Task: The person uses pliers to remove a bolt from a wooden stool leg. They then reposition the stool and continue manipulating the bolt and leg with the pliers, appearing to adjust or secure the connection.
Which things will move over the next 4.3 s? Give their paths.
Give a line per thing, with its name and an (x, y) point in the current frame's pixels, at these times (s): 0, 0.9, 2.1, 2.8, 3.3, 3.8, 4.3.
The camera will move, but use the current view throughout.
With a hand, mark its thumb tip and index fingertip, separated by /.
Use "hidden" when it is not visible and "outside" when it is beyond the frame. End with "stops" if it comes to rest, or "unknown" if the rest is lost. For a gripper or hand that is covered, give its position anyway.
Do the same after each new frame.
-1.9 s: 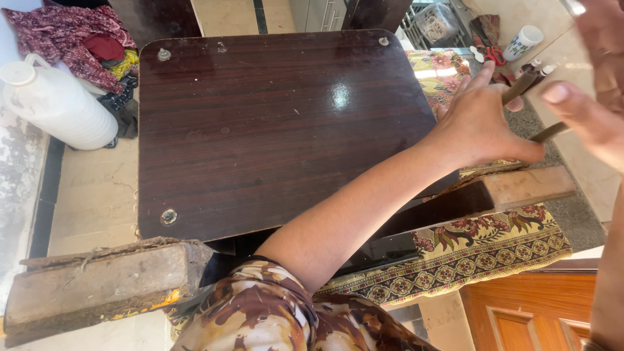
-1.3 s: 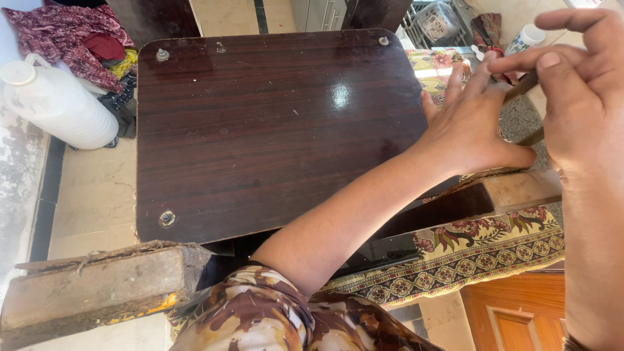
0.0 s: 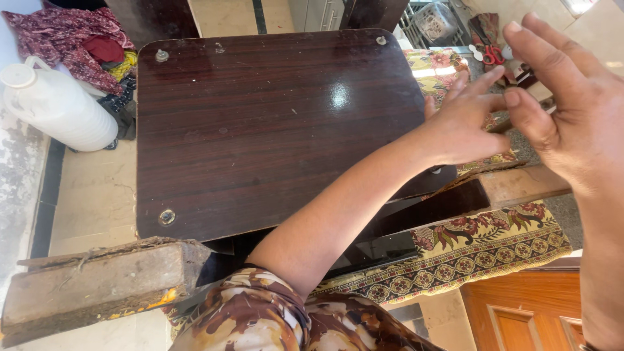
metal pliers with olive-brown handles: (501, 125) (512, 117) (502, 116) (506, 125) (501, 122) (507, 119) (505, 125)
left hand: (506, 154)/(520, 103) (539, 159)/(531, 125) (521, 163)/(512, 103) (494, 145)/(511, 137) (523, 156)/(510, 90) (520, 158)/(506, 148) (519, 162)/(495, 102)
right hand: (496, 95)/(518, 28) (520, 90)/(546, 8) (519, 75)/(507, 50) (505, 81)/(549, 6) (495, 74)/outside (509, 97)/(519, 57) (575, 52)/(534, 104)

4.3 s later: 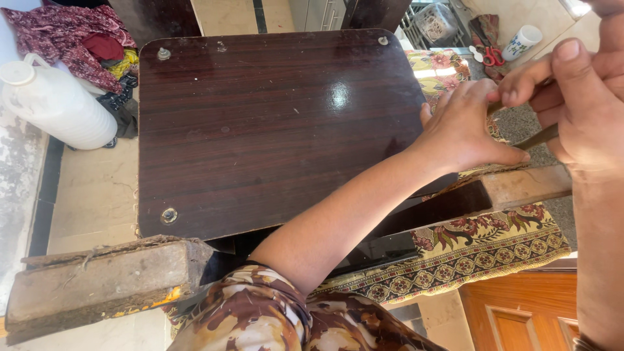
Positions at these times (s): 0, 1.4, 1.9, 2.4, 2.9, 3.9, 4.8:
metal pliers with olive-brown handles: (507, 125) (510, 128) (503, 118) (502, 125) (502, 119) (504, 112) (496, 125)
left hand: (521, 161)/(497, 101) (504, 147)/(514, 130) (503, 133)/(509, 96) (509, 116)/(508, 80) (524, 159)/(495, 82) (522, 164)/(503, 96) (505, 164)/(523, 114)
right hand: (577, 52)/(536, 103) (530, 77)/(571, 23) (498, 105)/(567, 5) (500, 91)/(560, 28) (499, 85)/(577, 14) (570, 43)/(559, 38) (547, 76)/outside

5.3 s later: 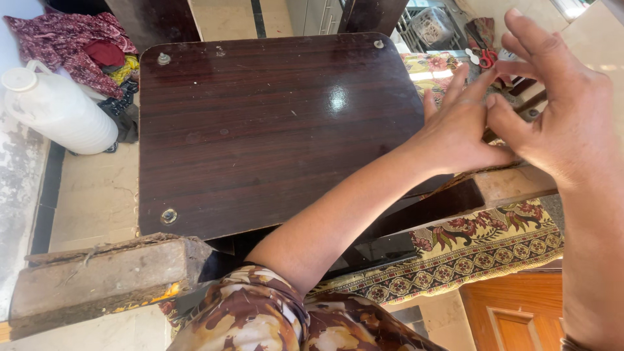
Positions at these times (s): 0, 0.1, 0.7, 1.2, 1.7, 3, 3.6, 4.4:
metal pliers with olive-brown handles: (497, 117) (510, 106) (491, 122) (493, 117) (483, 123) (488, 126) (491, 114) (498, 107)
left hand: (510, 160)/(496, 74) (507, 151)/(497, 92) (509, 147)/(504, 102) (528, 164)/(491, 97) (502, 136)/(477, 130) (492, 131)/(484, 121) (514, 161)/(480, 103) (510, 156)/(513, 98)
right hand: (495, 104)/(522, 18) (495, 101)/(529, 14) (473, 107)/(511, 13) (511, 76)/(523, 20) (532, 70)/(544, 24) (571, 70)/(540, 56) (534, 74)/(572, 26) (542, 40)/(549, 27)

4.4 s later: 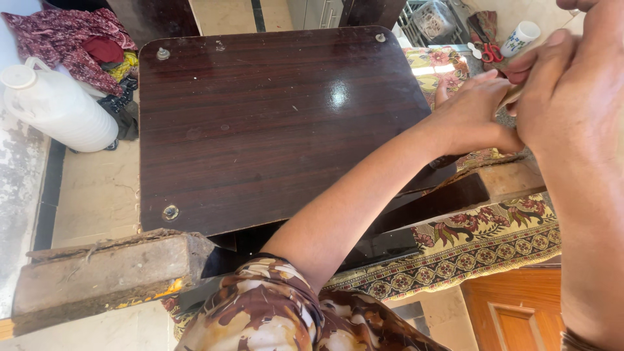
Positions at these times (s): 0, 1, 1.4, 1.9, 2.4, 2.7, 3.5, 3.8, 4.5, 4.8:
metal pliers with olive-brown handles: (507, 101) (510, 120) (507, 115) (506, 123) (508, 122) (506, 121) (498, 129) (491, 132) (490, 96) (390, 118)
left hand: (518, 152)/(522, 93) (518, 137)/(509, 133) (526, 159)/(512, 111) (510, 154)/(514, 109) (520, 164)/(504, 107) (516, 167)/(503, 106) (484, 157)/(511, 104) (488, 159)/(519, 88) (489, 114)/(493, 90) (427, 118)/(429, 103)
right hand: (555, 32)/(562, 18) (526, 72)/(581, 12) (528, 67)/(577, 8) (506, 93)/outside (543, 71)/(567, 32) (547, 70)/(562, 42) (501, 94)/(537, 44) (525, 70)/(527, 36) (488, 93)/(509, 47) (435, 117)/(468, 56)

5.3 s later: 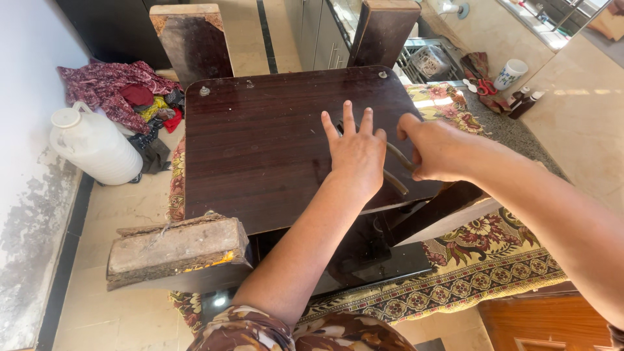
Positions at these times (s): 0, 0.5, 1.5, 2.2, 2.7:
metal pliers with olive-brown handles: (382, 158) (401, 175) (361, 151) stops
left hand: (370, 163)/(375, 144) (399, 154)/(398, 126) (607, 210)/outside (514, 217)/(534, 187) (549, 222)/(564, 189)
right hand: (417, 176)/(404, 137) (418, 148)/(419, 129) outside (490, 247)/(495, 226) (478, 239)/(483, 230)

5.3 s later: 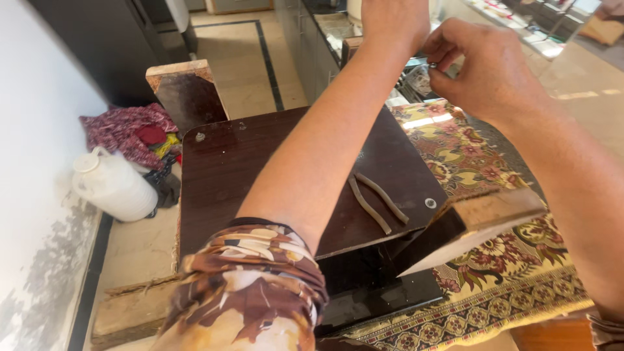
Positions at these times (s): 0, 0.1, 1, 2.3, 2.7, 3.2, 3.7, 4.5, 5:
small metal nut: (433, 65) hidden hidden (374, 117) stops
right hand: (435, 72)/(435, 53) (435, 78)/(434, 56) (381, 114)/(380, 103) (373, 118)/(384, 94) (378, 114)/(383, 88) (377, 118)/(385, 89) (382, 112)/(386, 85) (387, 109)/(392, 85) (395, 115)/(387, 95)

